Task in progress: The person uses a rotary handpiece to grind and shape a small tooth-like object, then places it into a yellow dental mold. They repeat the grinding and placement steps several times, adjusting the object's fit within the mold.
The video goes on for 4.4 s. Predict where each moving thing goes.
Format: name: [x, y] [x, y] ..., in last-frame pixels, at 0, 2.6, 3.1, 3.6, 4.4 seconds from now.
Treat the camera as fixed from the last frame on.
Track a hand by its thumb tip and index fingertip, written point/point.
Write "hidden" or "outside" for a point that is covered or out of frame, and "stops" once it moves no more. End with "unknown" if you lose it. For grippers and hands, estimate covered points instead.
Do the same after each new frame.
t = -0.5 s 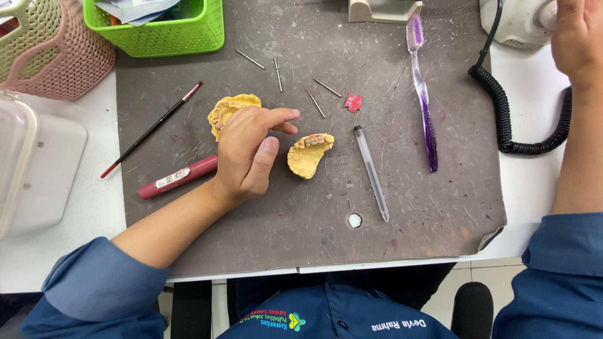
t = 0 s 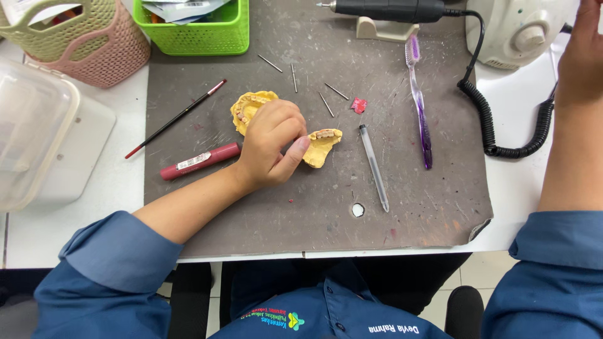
left hand: [306, 141]/[302, 134] [270, 129]/[264, 114] [285, 120]/[288, 108] [308, 116]/[316, 98] unknown

